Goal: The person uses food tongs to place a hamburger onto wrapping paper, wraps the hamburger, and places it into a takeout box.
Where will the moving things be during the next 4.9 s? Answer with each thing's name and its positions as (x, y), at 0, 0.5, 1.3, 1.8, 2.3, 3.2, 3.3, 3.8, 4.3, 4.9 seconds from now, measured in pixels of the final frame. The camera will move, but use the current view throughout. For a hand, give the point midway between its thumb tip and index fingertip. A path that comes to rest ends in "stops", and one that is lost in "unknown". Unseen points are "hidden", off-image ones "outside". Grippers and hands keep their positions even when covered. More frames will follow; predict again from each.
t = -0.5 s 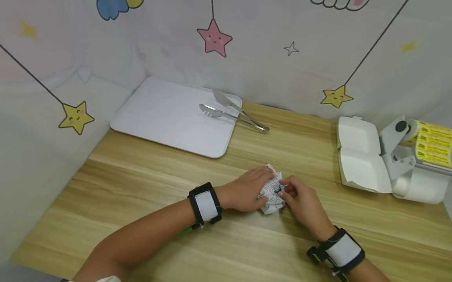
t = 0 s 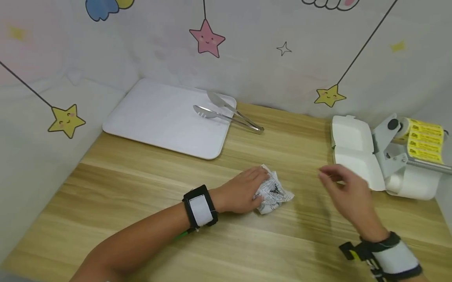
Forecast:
yellow sticker label: hidden hidden hidden hidden hidden hidden hidden (341, 152) (287, 181) (274, 181)
right hand: (316, 171) (439, 166) (432, 189) (427, 192) (435, 169) unknown

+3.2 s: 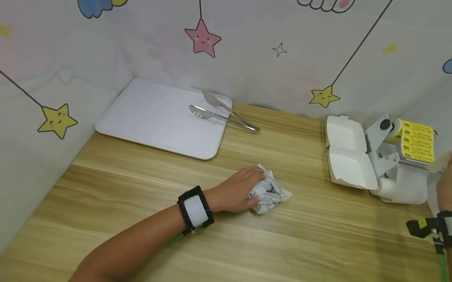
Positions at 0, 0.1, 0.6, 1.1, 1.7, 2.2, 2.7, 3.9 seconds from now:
yellow sticker label: hidden hidden (336, 152) (283, 181) (270, 181) (258, 193) (261, 198) (263, 199)

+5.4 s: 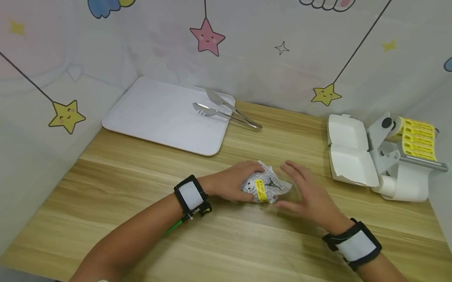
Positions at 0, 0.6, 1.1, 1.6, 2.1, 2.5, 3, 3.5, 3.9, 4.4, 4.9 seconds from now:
paper-wrapped hamburger: (263, 186) (256, 182) (254, 181) (249, 172) (249, 164) (253, 167) (271, 178) (279, 195) (276, 200) stops
white and green clamshell takeout box: (350, 150) (350, 149) (349, 149) (320, 159) (291, 174) (276, 179) stops
yellow sticker label: (261, 190) (253, 188) (252, 186) (248, 177) (250, 167) (254, 172) (273, 185) (284, 202) (280, 206) (278, 206) (274, 208)
left hand: (256, 183) (249, 181) (247, 180) (242, 171) (243, 163) (247, 166) (266, 177) (274, 194) (271, 200) (268, 201) (265, 173)
right hand: (276, 182) (335, 178) (326, 181) (299, 194) (268, 214) (269, 209) (277, 180) (284, 199) (279, 204) (278, 199) (283, 185)

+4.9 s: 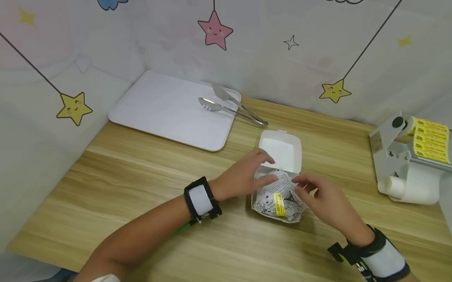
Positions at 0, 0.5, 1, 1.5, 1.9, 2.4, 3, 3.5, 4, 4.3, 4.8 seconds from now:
white and green clamshell takeout box: (278, 175) (278, 174) (280, 173) (284, 173) (284, 175) (284, 191) (283, 193) (281, 193) stops
left hand: (270, 170) (258, 148) (262, 146) (263, 135) (268, 144) (269, 171) (272, 197) (264, 201) (262, 198) stops
right hand: (288, 184) (301, 160) (296, 159) (301, 159) (301, 165) (298, 183) (287, 200) (281, 207) (280, 206) (275, 207) (272, 202)

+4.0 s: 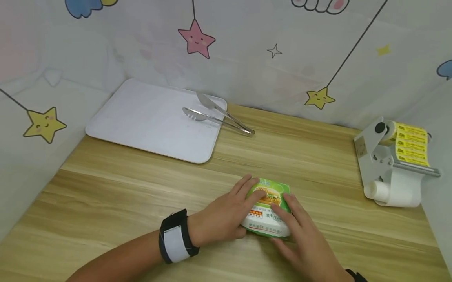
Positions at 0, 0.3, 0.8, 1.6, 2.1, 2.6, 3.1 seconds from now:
right hand: (267, 220) (263, 220) (259, 215) (258, 216) (258, 214) (260, 214) (262, 213)

